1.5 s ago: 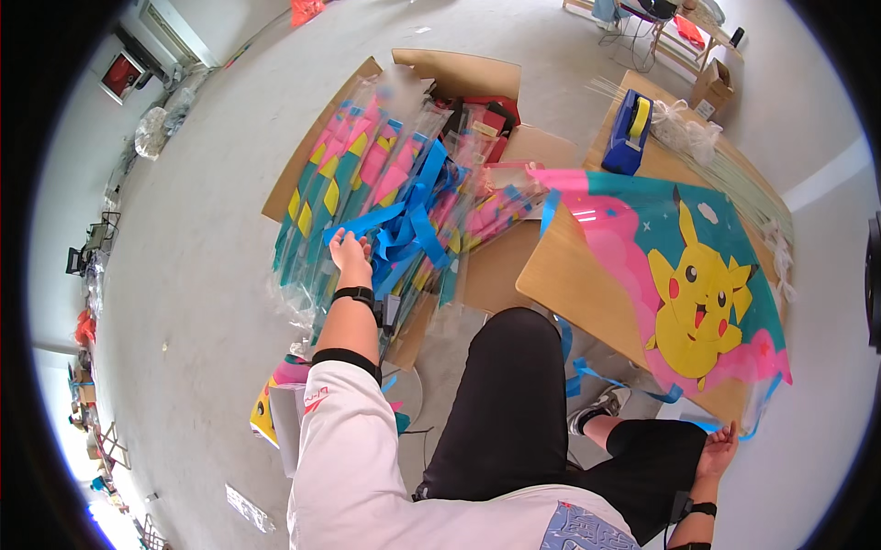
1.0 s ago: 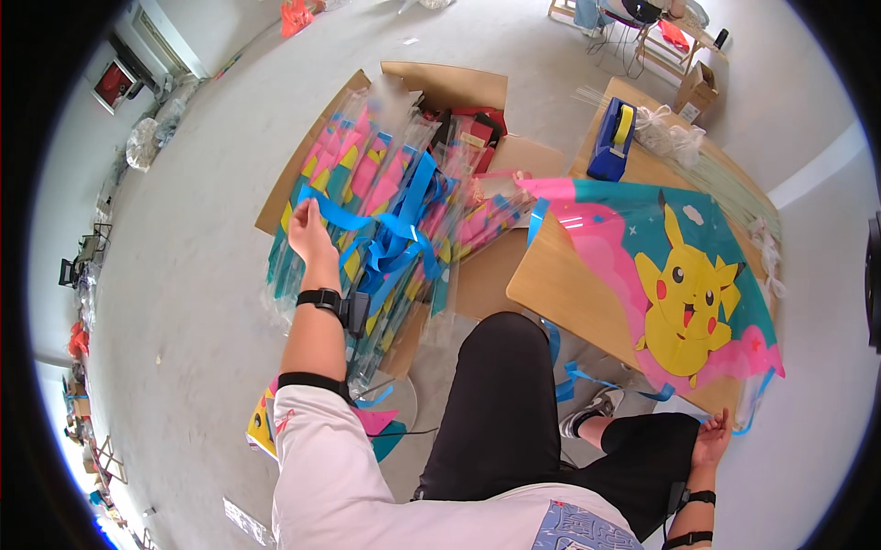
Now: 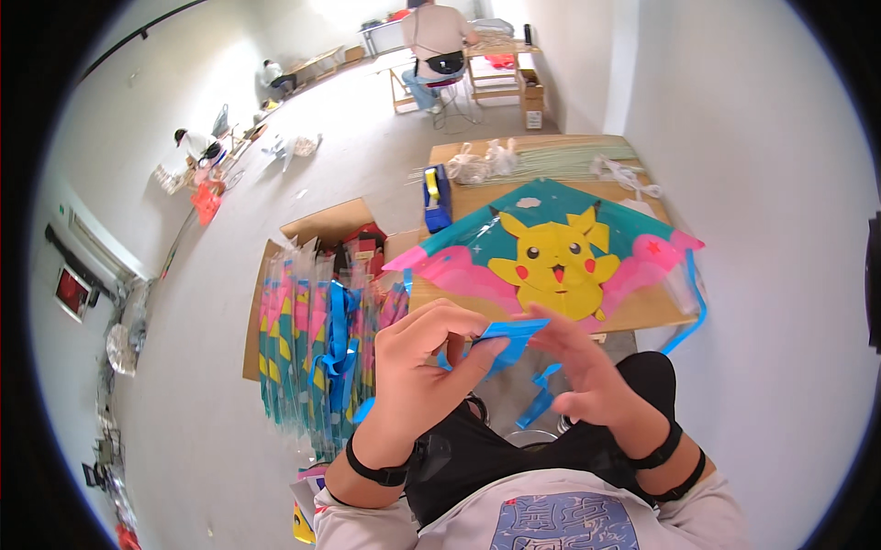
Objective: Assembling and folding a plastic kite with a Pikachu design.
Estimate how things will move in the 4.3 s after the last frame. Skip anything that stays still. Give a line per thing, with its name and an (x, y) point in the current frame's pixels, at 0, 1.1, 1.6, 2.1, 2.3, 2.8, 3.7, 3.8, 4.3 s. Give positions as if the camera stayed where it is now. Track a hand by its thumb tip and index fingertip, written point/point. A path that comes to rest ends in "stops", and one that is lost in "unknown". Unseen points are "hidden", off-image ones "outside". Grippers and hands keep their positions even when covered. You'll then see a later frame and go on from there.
blue plastic tail ribbon: (507, 341) (414, 387) (429, 388) (551, 412) (550, 410) (560, 428) (556, 418) stops
left hand: (491, 343)/(485, 333) (343, 308)/(343, 309) (259, 342)/(262, 343) (532, 414)/(522, 424) (552, 403)/(545, 423) (557, 414)/(542, 427) (560, 439)/(552, 439) (559, 440)/(551, 441) (555, 440)/(558, 431)
right hand: (549, 403)/(535, 312) (494, 449)/(483, 439) (571, 410)/(570, 409) (557, 425)/(556, 414) (571, 433)/(562, 418) (569, 439)/(556, 427) (560, 432)/(564, 424) (561, 433)/(565, 426) (562, 437)/(572, 425)

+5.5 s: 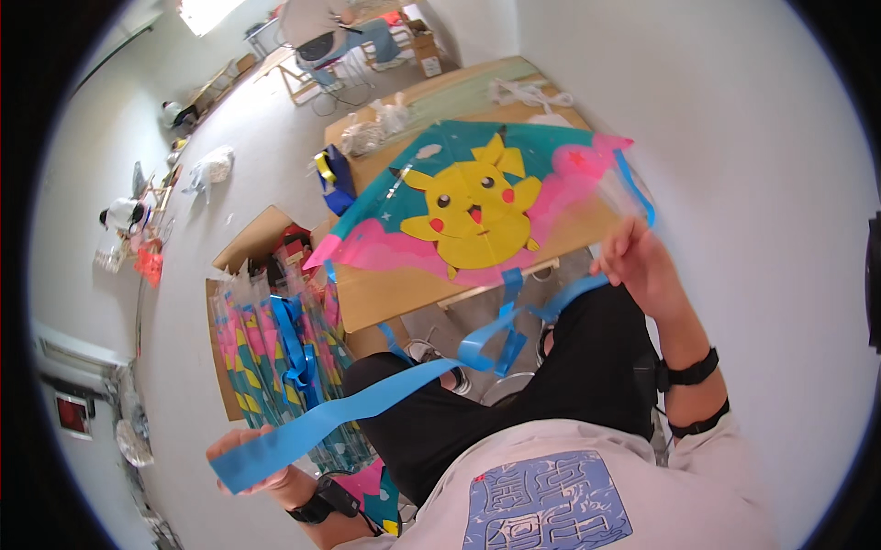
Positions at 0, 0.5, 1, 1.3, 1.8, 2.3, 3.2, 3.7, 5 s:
blue plastic tail ribbon: (406, 384) (384, 394) (402, 394) (405, 395) (435, 366) (501, 305) (524, 317) (522, 324) (514, 311)
left hand: (234, 462)/(239, 460) (274, 449)/(279, 430) (293, 414)/(298, 396) (297, 408)/(305, 386) (426, 384)/(436, 377) (503, 321)/(507, 328) (521, 336)/(505, 306) (332, 251)/(348, 260) (321, 213)/(329, 221)

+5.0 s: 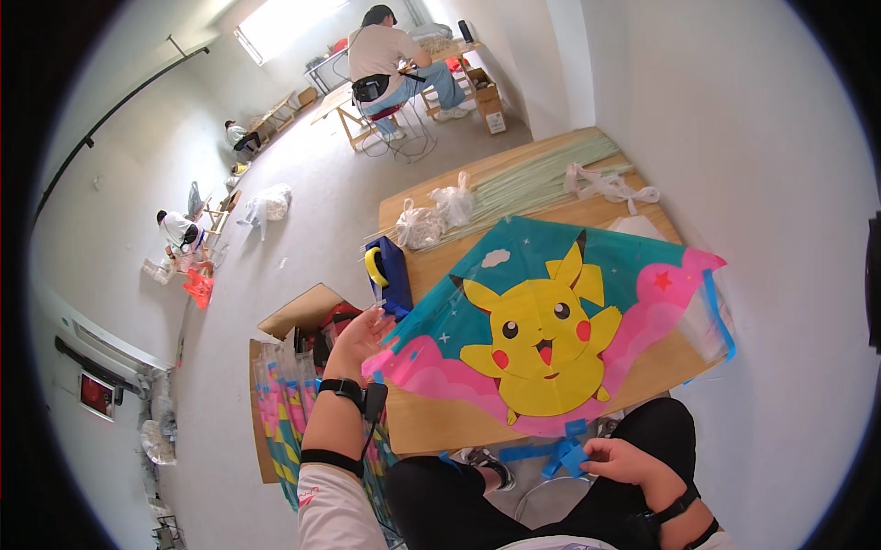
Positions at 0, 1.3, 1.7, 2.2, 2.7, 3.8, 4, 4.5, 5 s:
blue plastic tail ribbon: (570, 458) outside outside outside outside outside outside outside outside
left hand: (370, 312)/(379, 321) outside/(510, 535) (515, 541)/(503, 518) (504, 541)/(501, 522) outside outside/(431, 504) outside/(421, 505) (491, 542)/(414, 487) outside/(435, 520)
right hand: (580, 471)/(580, 466) outside outside/(517, 549) outside (548, 545)/(548, 535) outside/(532, 533) outside/(534, 532) outside outside

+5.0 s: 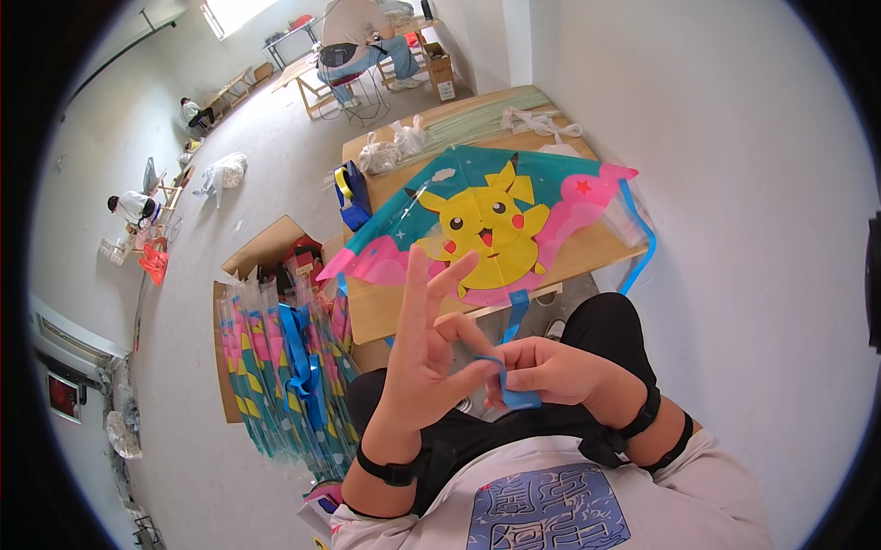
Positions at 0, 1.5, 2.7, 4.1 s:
blue plastic tail ribbon: (513, 395) (506, 337) (500, 346) (491, 356)
left hand: (487, 363)/(413, 243) (416, 320)/(481, 316) (401, 308)/(481, 324) (440, 329)/(469, 323)
right hand: (506, 372)/(482, 374) (515, 341)/(514, 345) (511, 346)/(512, 352) (505, 362)/(507, 365)

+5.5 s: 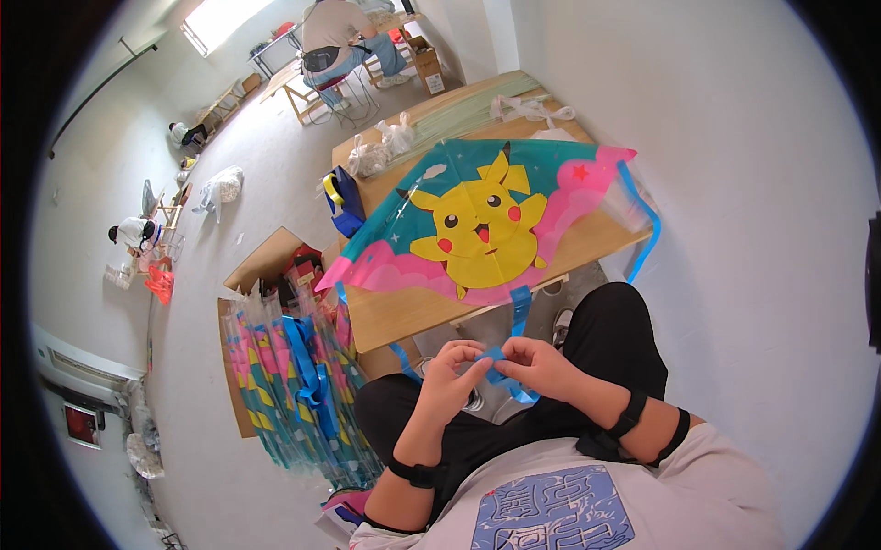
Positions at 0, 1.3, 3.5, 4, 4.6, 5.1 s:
blue plastic tail ribbon: (498, 368) (495, 331) (497, 328) (495, 326) (499, 322) (503, 324)
left hand: (489, 365)/(484, 357) (489, 299)/(484, 294) (492, 299)/(486, 294) (487, 296)/(478, 284) (493, 310)/(481, 291) (492, 304)/(484, 295)
right hand: (497, 367)/(500, 367) (498, 337)/(501, 340) (499, 333)/(502, 338) (499, 333)/(502, 338) (498, 333)/(501, 337) (509, 326)/(509, 327)

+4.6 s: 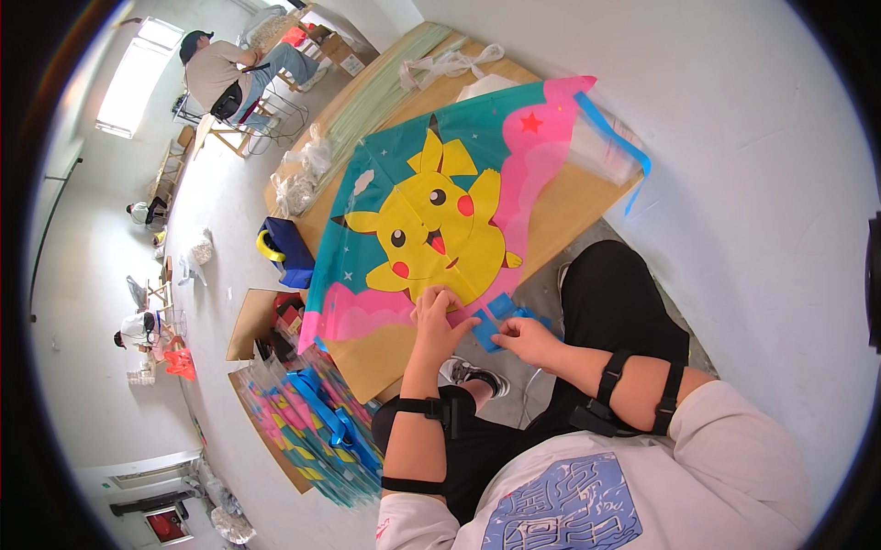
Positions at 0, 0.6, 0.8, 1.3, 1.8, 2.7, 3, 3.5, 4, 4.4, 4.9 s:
blue plastic tail ribbon: (487, 331) (493, 329) (513, 336) (519, 341) (519, 341) (515, 358) (516, 382) (469, 440) (506, 458) (517, 459) (490, 518)
teal and pink Pikachu kite: (428, 227) (428, 227) (428, 227) (428, 227) (428, 223) (433, 253) (414, 276) (280, 302) (301, 299) (365, 327) (284, 399)
left hand: (477, 321)/(456, 306) (474, 313)/(461, 307) (472, 310)/(460, 305) (450, 280)/(447, 278) (448, 250)/(439, 255) (441, 278)/(437, 282) (420, 320)/(415, 326) (338, 392)/(329, 397) (458, 383)/(446, 389) (416, 386)/(401, 381) (209, 430)/(229, 401)
right hand: (491, 340)/(496, 341) (502, 326)/(503, 323) (511, 323)/(509, 324) (580, 239)/(568, 250) (581, 225)/(567, 232) (576, 224)/(563, 232) (575, 225)/(563, 235) (535, 250)/(530, 258) (371, 353)/(356, 293) (405, 316)/(394, 297) (340, 365)/(275, 340)

